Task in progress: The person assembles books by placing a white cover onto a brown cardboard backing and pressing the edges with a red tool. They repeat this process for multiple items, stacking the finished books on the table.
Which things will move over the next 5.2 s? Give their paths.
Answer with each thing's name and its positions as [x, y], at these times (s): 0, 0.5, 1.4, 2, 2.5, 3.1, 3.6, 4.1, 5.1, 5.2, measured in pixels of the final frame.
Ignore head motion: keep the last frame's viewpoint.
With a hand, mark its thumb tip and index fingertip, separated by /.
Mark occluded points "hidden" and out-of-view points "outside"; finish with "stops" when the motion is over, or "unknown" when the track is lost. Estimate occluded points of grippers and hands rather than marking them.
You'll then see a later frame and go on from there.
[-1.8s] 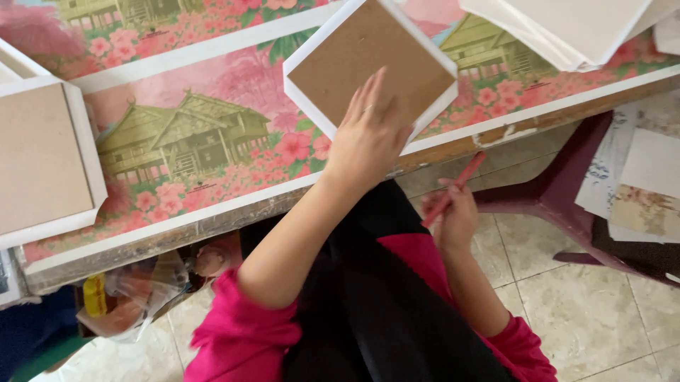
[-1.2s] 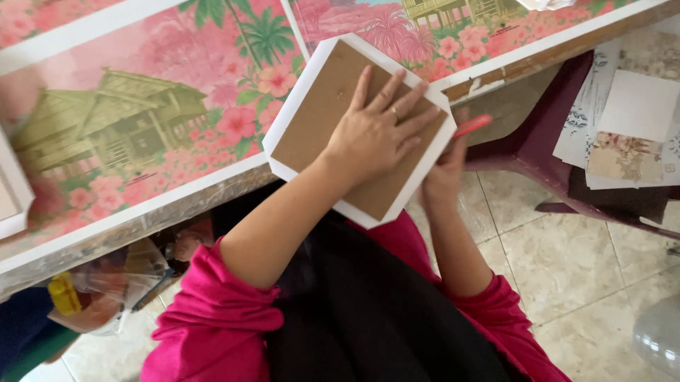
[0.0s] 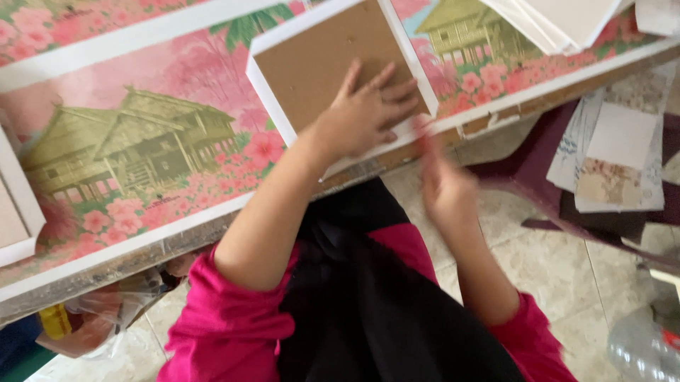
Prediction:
red utility knife: [425, 143] [395, 141] [447, 181] [385, 222] [452, 142] [407, 139] [428, 147] [452, 157] [488, 69] [487, 83]
cardboard panel with white cover: [340, 83] [345, 86] [254, 101] [340, 133] [325, 96] [330, 95] [327, 85] [298, 99] outside outside
left hand: [394, 138]/[420, 103] [328, 155]/[321, 128] [251, 66]/[215, 28] [412, 132]/[431, 116] [380, 155]/[403, 124] [328, 177]/[315, 143] [364, 151]/[352, 126] [190, 178]/[190, 158] [241, 205]/[243, 188] [142, 205]/[134, 185]
right hand: [427, 164]/[432, 128] [410, 162]/[398, 132] [441, 197]/[429, 194] [356, 230]/[365, 212] [448, 163]/[452, 142] [412, 164]/[414, 142] [321, 234]/[322, 224] [436, 174]/[431, 147] [463, 93]/[466, 84] [469, 91]/[468, 82]

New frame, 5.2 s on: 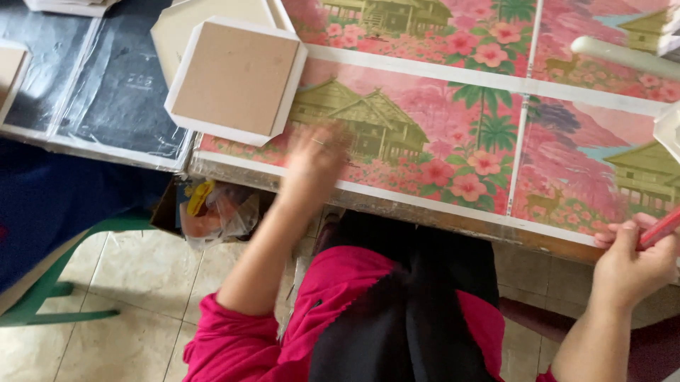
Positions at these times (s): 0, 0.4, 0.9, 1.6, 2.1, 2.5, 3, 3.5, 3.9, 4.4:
red utility knife: [659, 230] [654, 230] [650, 231] [645, 235] [644, 240] [651, 241] [655, 273] [559, 245] [536, 237] [548, 232]
cardboard panel with white cover: [235, 81] [235, 81] [245, 74] [269, 54] [252, 49] [399, 160] [462, 181] [493, 169] [498, 165] [490, 166]
left hand: [341, 158]/[350, 143] [258, 133]/[264, 107] [163, 76]/[157, 96] [217, 94]/[205, 83] [197, 101]/[185, 85] [435, 210]/[434, 218] [505, 248]/[504, 248] [557, 220]/[568, 212] [502, 222]/[485, 218] [495, 226]/[474, 219]
right hand: [634, 228]/[638, 220] [632, 230]/[634, 222] [629, 228]/[632, 227] [626, 238]/[634, 229] [625, 238]/[634, 227] [626, 236]/[632, 230] [668, 290]/[633, 258] [551, 264]/[570, 243] [527, 261]/[545, 241] [537, 259]/[555, 234]

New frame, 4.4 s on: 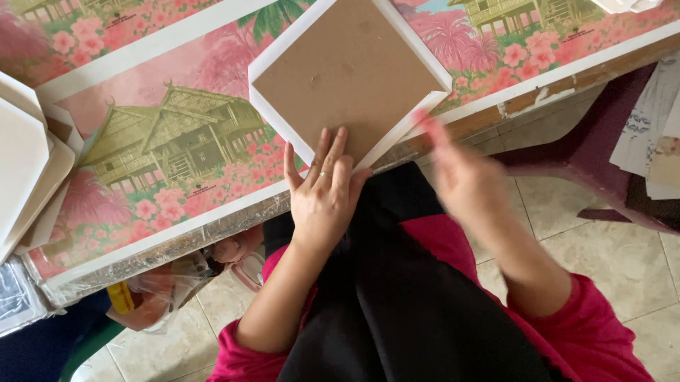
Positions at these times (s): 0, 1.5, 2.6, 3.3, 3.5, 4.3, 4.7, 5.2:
red utility knife: [430, 127] [469, 146] [454, 108] [462, 104] [499, 98] [508, 117] [500, 126] [481, 127]
cardboard panel with white cover: [348, 83] [370, 117] [350, 79] [355, 76] [357, 74] [162, 63] [169, 105] [375, 150]
left hand: [371, 164]/[349, 168] [398, 169]/[407, 147] [354, 164]/[344, 129] [337, 151]/[340, 131] [376, 144]/[371, 126] [109, 152]/[121, 144] [114, 168]/[118, 172] [276, 150]/[275, 121]
right hand: [436, 159]/[436, 126] [434, 159]/[451, 145] [456, 132]/[459, 105] [453, 139]/[453, 113] [498, 119]/[503, 92] [498, 133]/[509, 101] [488, 141]/[507, 99] [452, 153]/[454, 152]

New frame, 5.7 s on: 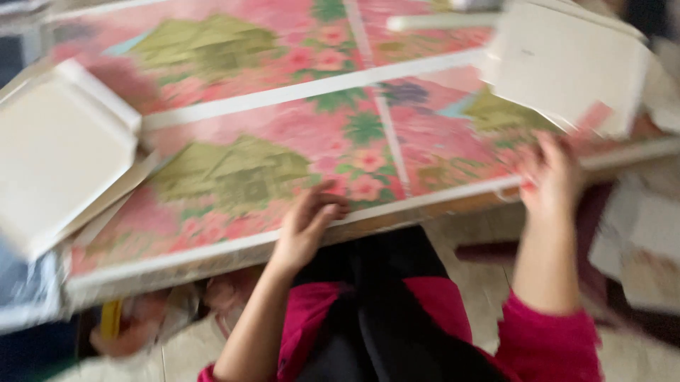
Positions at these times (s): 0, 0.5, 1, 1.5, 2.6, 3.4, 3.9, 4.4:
red utility knife: [584, 127] hidden hidden hidden [329, 172] [455, 162] [492, 213] [585, 110]
cardboard panel with white cover: [58, 159] [58, 159] [62, 161] [13, 153] [241, 187] [122, 180] [181, 148] [181, 148]
cardboard panel with white cover: hidden hidden hidden hidden [288, 158] [358, 164] [387, 182] [439, 160]
left hand: [333, 206]/[335, 184] [318, 210]/[322, 200] [96, 195]/[92, 173] outside [287, 234]/[269, 208] outside [412, 235]/[416, 219] [402, 133]/[370, 147]
right hand: [545, 130]/[553, 146] [530, 126]/[524, 120] unknown

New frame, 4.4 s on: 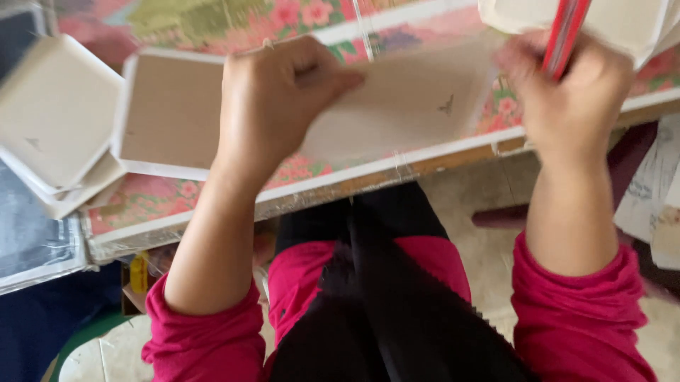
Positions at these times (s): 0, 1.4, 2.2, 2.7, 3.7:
red utility knife: [566, 37] [510, 170] [464, 140] [374, 186] [463, 193]
cardboard panel with white cover: [404, 104] [395, 135] [375, 110] [374, 107] [413, 136]
left hand: [358, 76]/[324, 92] [452, 170]/[467, 142] [372, 177]/[365, 152] [353, 162]/[360, 148] [408, 178]/[420, 162]
right hand: [500, 38]/[507, 45] [498, 183]/[520, 152] [467, 163]/[471, 142] [383, 210]/[377, 183] [448, 181]/[451, 173]

